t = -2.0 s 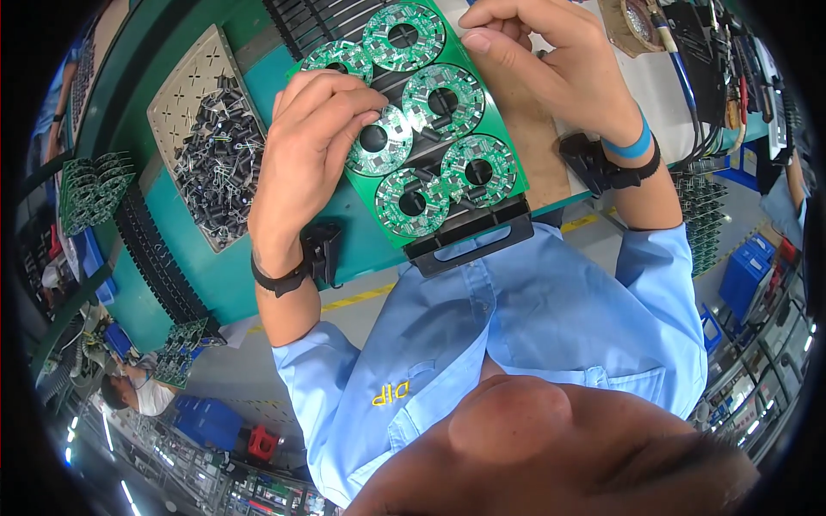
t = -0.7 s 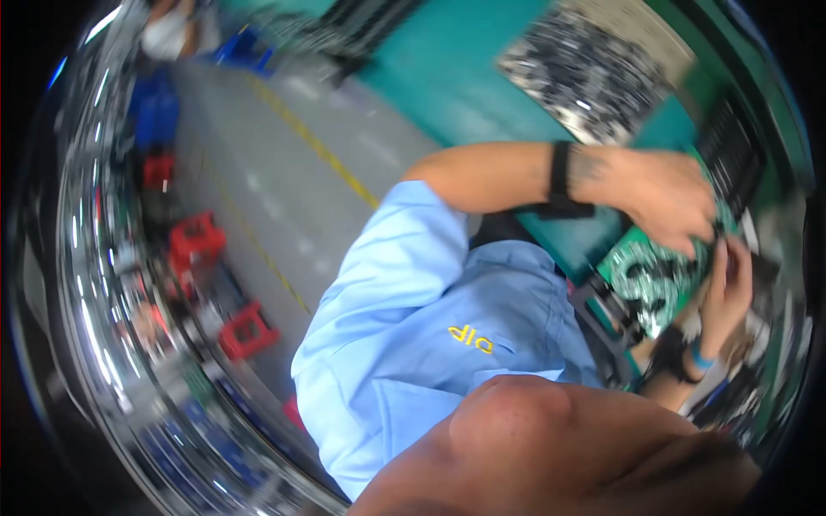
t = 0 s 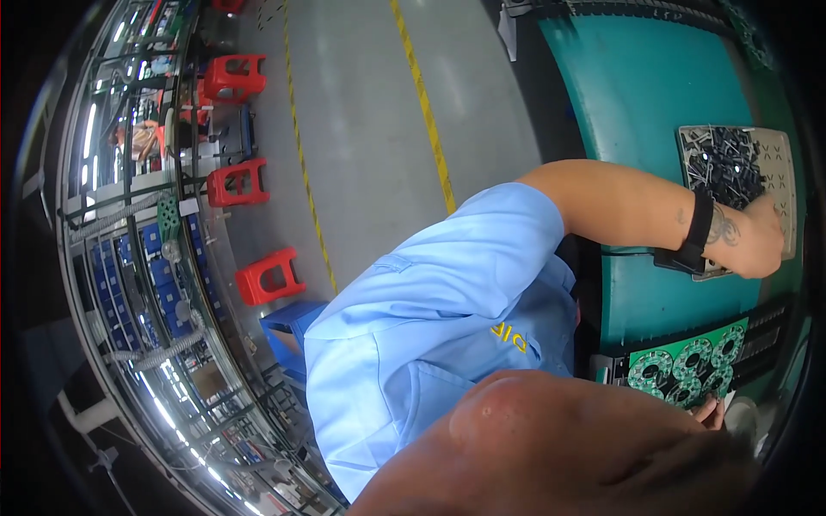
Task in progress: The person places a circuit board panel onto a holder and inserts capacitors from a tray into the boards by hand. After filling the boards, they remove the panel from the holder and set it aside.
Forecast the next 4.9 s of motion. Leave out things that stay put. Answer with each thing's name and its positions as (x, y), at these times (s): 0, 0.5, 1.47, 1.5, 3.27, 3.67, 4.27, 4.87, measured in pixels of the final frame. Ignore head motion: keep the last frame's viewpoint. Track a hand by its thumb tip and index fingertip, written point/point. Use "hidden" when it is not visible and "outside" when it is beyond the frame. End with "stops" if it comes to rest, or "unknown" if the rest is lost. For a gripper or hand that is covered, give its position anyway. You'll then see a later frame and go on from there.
left hand: (746, 260)/(748, 256) (748, 251)/(749, 247) (763, 210)/(760, 198) (766, 213)/(764, 202) (726, 335)/(733, 332) (725, 332)/(732, 333) (728, 343)/(733, 350) (726, 334)/(733, 339)
right hand: (711, 406)/(719, 400) (709, 401)/(719, 394) (702, 386)/(714, 382) (702, 387)/(714, 384) (709, 383)/(716, 385) (707, 381)/(714, 383) (701, 383)/(713, 378) (704, 400)/(717, 401)

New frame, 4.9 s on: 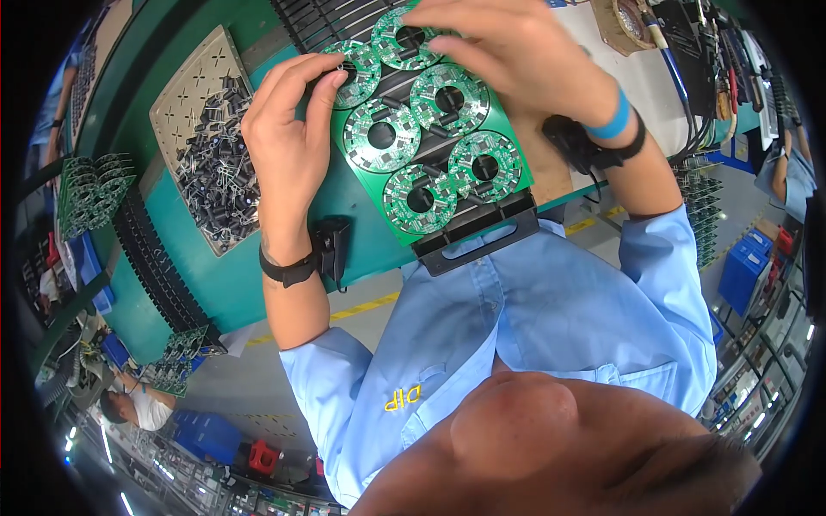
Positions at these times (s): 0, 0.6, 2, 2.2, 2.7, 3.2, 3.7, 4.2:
small black capacitor: (341, 67) (336, 57) (349, 51) (343, 57) (345, 54) (349, 54) (354, 53) (345, 47)
small black capacitor: hidden (513, 48) (512, 37) (472, 30) (410, 18) (401, 16) (406, 30) (409, 52)
left hand: (340, 74)/(337, 59) (332, 63)/(328, 50) (341, 58)/(345, 41) (337, 63)/(340, 48) (341, 58)/(343, 45) stops
right hand: (434, 50)/(416, 31) (538, 74)/(528, 47) (495, 42)/(493, 17) (486, 52)/(476, 27) (433, 27)/(412, 9) (406, 19)/(396, 15) (411, 36)/(402, 25) (423, 61)/(415, 52)

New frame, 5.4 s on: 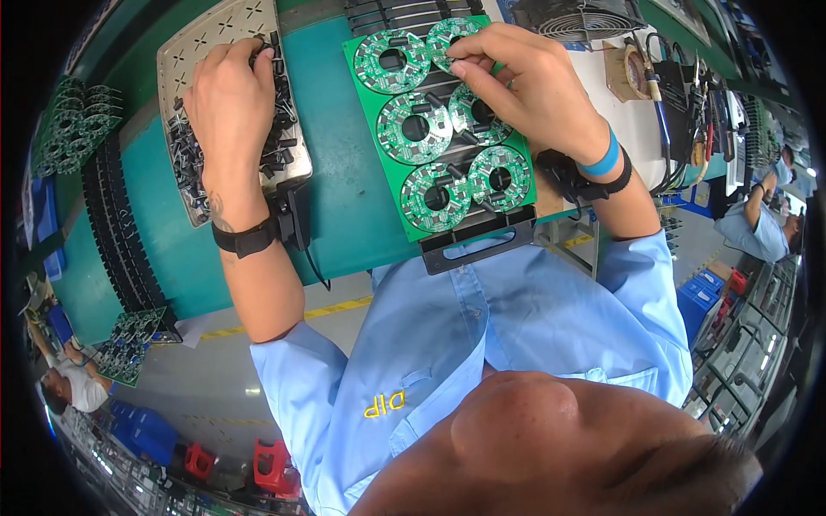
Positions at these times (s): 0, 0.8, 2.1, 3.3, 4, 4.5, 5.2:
small black capacitor: hidden (440, 64) (457, 52) (465, 43) hidden hidden hidden
small black capacitor: (262, 50) (266, 46) (230, 38) (311, 93) (347, 32) (381, 39) (384, 44)
left hand: (264, 51)/(254, 45) (261, 52)/(255, 45) (238, 43)/(234, 30) (301, 88)/(296, 77) (331, 39)/(327, 29) (371, 40)/(374, 28) (372, 43)/(381, 33)

